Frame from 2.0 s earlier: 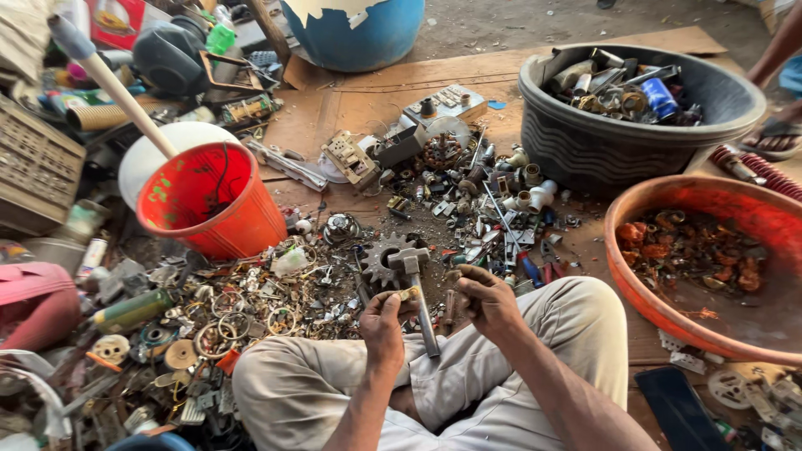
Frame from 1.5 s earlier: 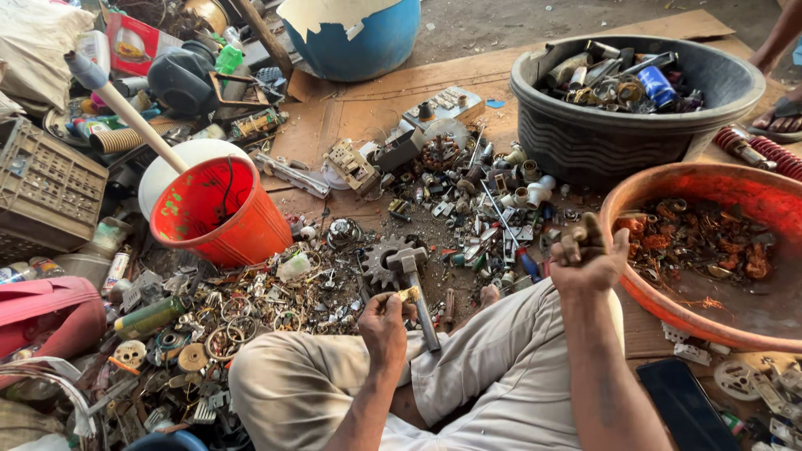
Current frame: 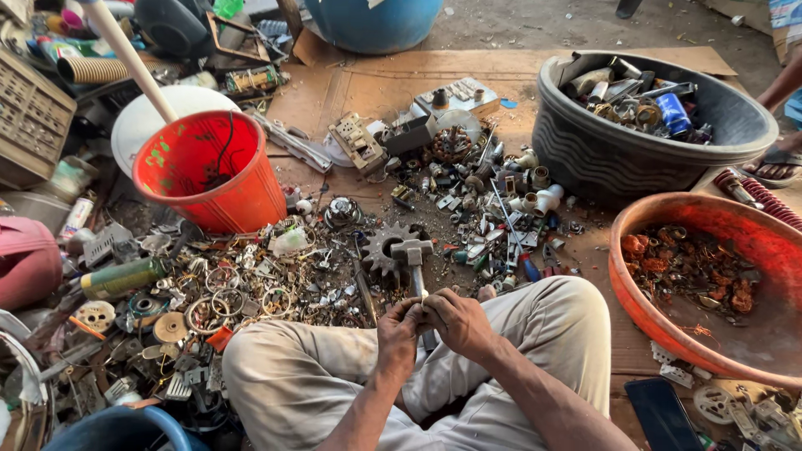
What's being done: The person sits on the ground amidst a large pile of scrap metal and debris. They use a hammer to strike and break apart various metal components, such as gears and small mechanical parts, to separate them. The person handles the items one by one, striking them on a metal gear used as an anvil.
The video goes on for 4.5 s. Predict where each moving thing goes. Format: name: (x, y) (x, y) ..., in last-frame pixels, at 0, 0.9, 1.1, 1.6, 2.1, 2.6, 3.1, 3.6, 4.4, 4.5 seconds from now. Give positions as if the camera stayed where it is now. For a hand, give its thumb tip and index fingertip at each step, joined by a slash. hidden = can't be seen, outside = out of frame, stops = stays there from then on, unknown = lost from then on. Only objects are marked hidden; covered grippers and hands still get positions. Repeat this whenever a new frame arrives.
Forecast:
small brass and cream plastic fitting: (422, 301) (421, 306) (421, 308) (421, 306) (420, 306) (421, 306) (423, 309) (408, 301) (395, 296) (387, 294)
left hand: (418, 305)/(425, 301) (421, 311)/(421, 302) (420, 312)/(420, 303) (420, 312)/(421, 303) (422, 313)/(423, 305) (419, 311)/(421, 303) (417, 313)/(419, 304) (405, 307)/(406, 299) (392, 303)/(392, 296) (384, 300)/(384, 294)
right hand: (426, 312)/(426, 302) (429, 306)/(427, 302) (425, 306)/(425, 307) (425, 305)/(424, 307) (424, 304)/(426, 308) (423, 307)/(423, 309) (437, 294)/(436, 309) (485, 260)/(434, 268) (444, 337)/(437, 337) (464, 324)/(453, 315)

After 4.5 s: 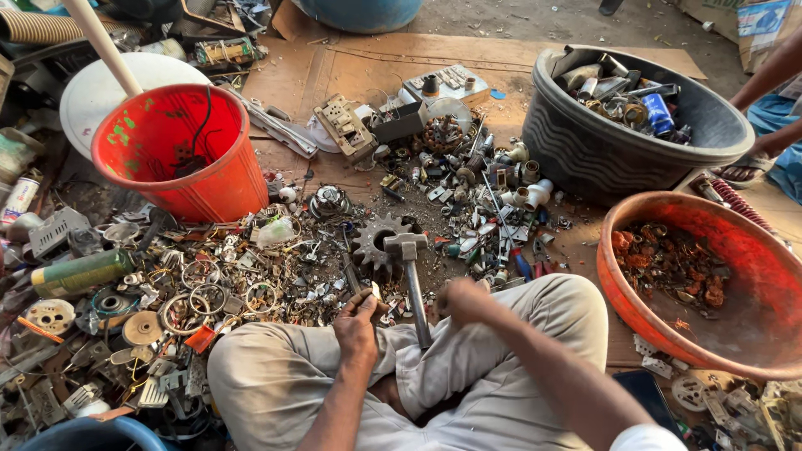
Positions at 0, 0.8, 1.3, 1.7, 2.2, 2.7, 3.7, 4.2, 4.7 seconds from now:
small brass and cream plastic fitting: (375, 291) (299, 236) (320, 233) (319, 227) stops
left hand: (372, 297)/(372, 290) (296, 239)/(297, 232) (313, 236)/(317, 231) (314, 230)/(317, 225) stops
right hand: (452, 319)/(441, 310) (432, 230)/(424, 235) (343, 183)/(339, 183) (337, 179)/(331, 177) (331, 181)/(331, 184) (331, 183)/(332, 179) (349, 181)/(346, 187) (340, 188)/(341, 192) (351, 189)/(352, 186)

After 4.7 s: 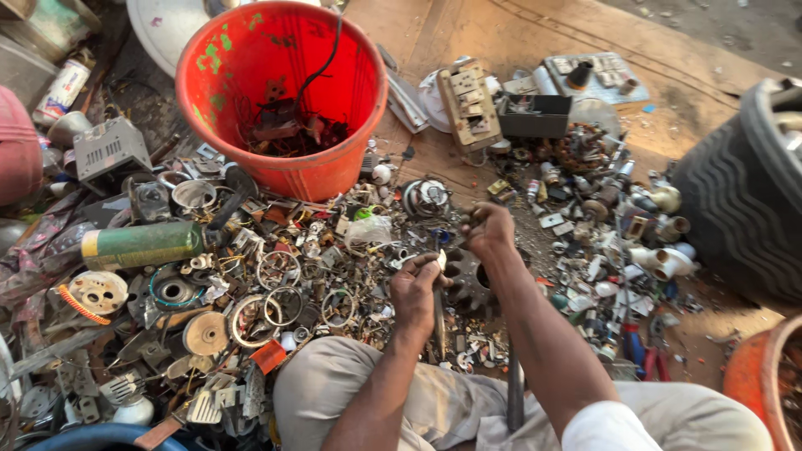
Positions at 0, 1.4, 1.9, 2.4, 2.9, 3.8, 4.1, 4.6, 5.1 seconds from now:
small brass and cream plastic fitting: (441, 259) (488, 360) (496, 368) hidden hidden hidden hidden hidden hidden
small brass ring: hidden (507, 367) (527, 379) (545, 390) hidden hidden hidden hidden hidden
left hand: (436, 264)/(438, 256) (480, 360)/(489, 351) (494, 371)/(496, 358) (425, 319)/(433, 324) (447, 312)/(452, 315) (447, 293)/(444, 289) (447, 296)/(446, 293) (452, 299)/(453, 297) (455, 297)/(455, 295)
right hand: (475, 209)/(478, 207) (523, 364)/(513, 365) (516, 364)/(506, 362) (579, 358)/(539, 364) outside (601, 248)/(611, 234) (584, 245)/(589, 241) (616, 247)/(612, 238) (589, 239)/(588, 237)

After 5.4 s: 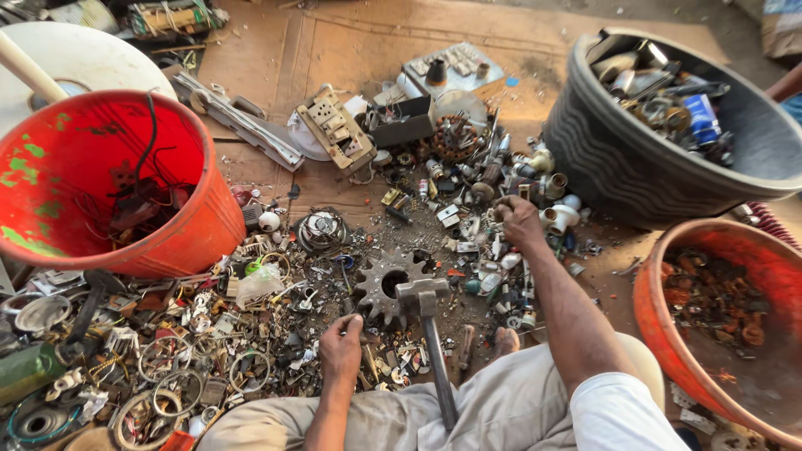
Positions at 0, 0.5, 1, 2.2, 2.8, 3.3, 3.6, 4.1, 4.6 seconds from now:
steel hammer: (434, 346) (434, 346) (434, 346) (431, 347) (429, 336) (411, 319) (412, 318) (417, 312) (421, 316)
small metal switch component: hidden hidden hidden (382, 323) (376, 312) stops
left hand: (358, 318)/(361, 316) (360, 319)/(362, 319) (362, 319)/(361, 317) (377, 330)/(381, 321) (375, 314)/(364, 298) (377, 311)/(370, 301) stops
right hand: (501, 206)/(497, 207) (480, 243)/(476, 237) (497, 208)/(499, 197) (430, 335)/(437, 327) (422, 324)/(419, 337) (412, 338)/(420, 308) stops

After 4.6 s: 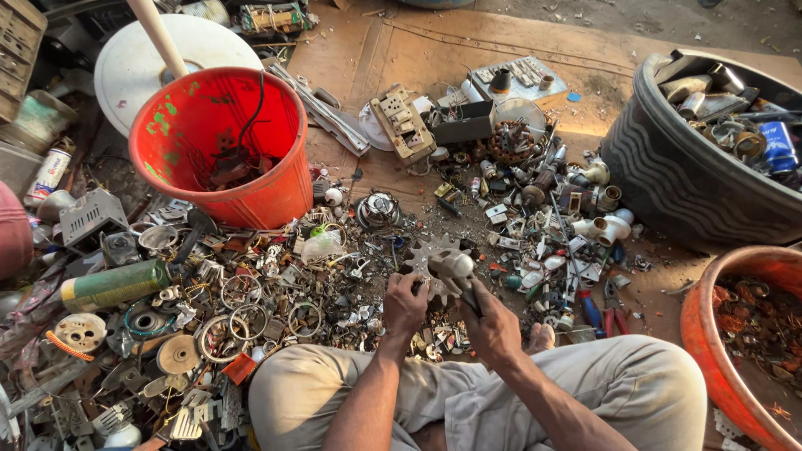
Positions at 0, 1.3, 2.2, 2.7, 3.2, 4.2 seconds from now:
steel hammer: (466, 288) (465, 287) (466, 286) (467, 287) (474, 314) (465, 301)
small metal switch component: (419, 284) (416, 286) (416, 284) (416, 285) (411, 287) (448, 329)
left hand: (425, 285)/(418, 278) (426, 284)/(417, 278) (426, 285)/(416, 279) (424, 287)/(415, 281) (422, 285)/(412, 279) (439, 332)/(445, 324)
right hand: (458, 303)/(469, 280) (456, 302)/(466, 280) (459, 300)/(468, 277) (459, 301)/(467, 276) (463, 311)/(466, 317) (462, 328)/(455, 322)

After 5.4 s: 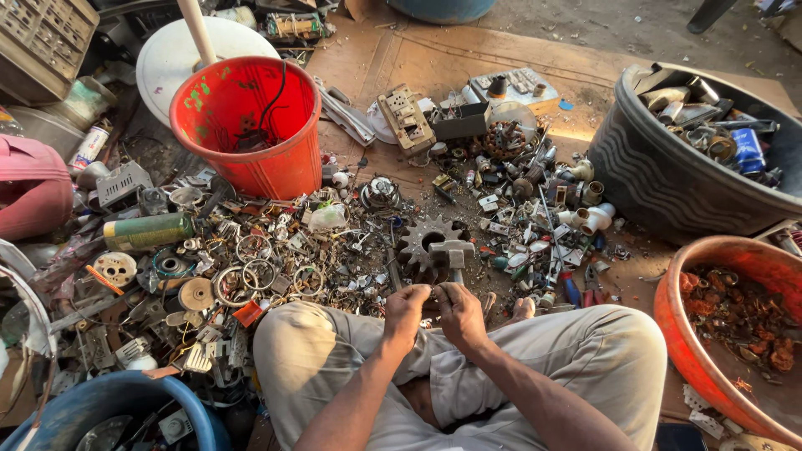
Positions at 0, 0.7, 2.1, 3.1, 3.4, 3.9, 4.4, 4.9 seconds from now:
right hand: (437, 291)/(439, 290) (432, 295)/(431, 287) (425, 296)/(424, 288) (426, 303)/(427, 289) (430, 292)/(429, 288) (435, 286)/(434, 286) (441, 289)/(443, 302) (436, 295)/(436, 289)

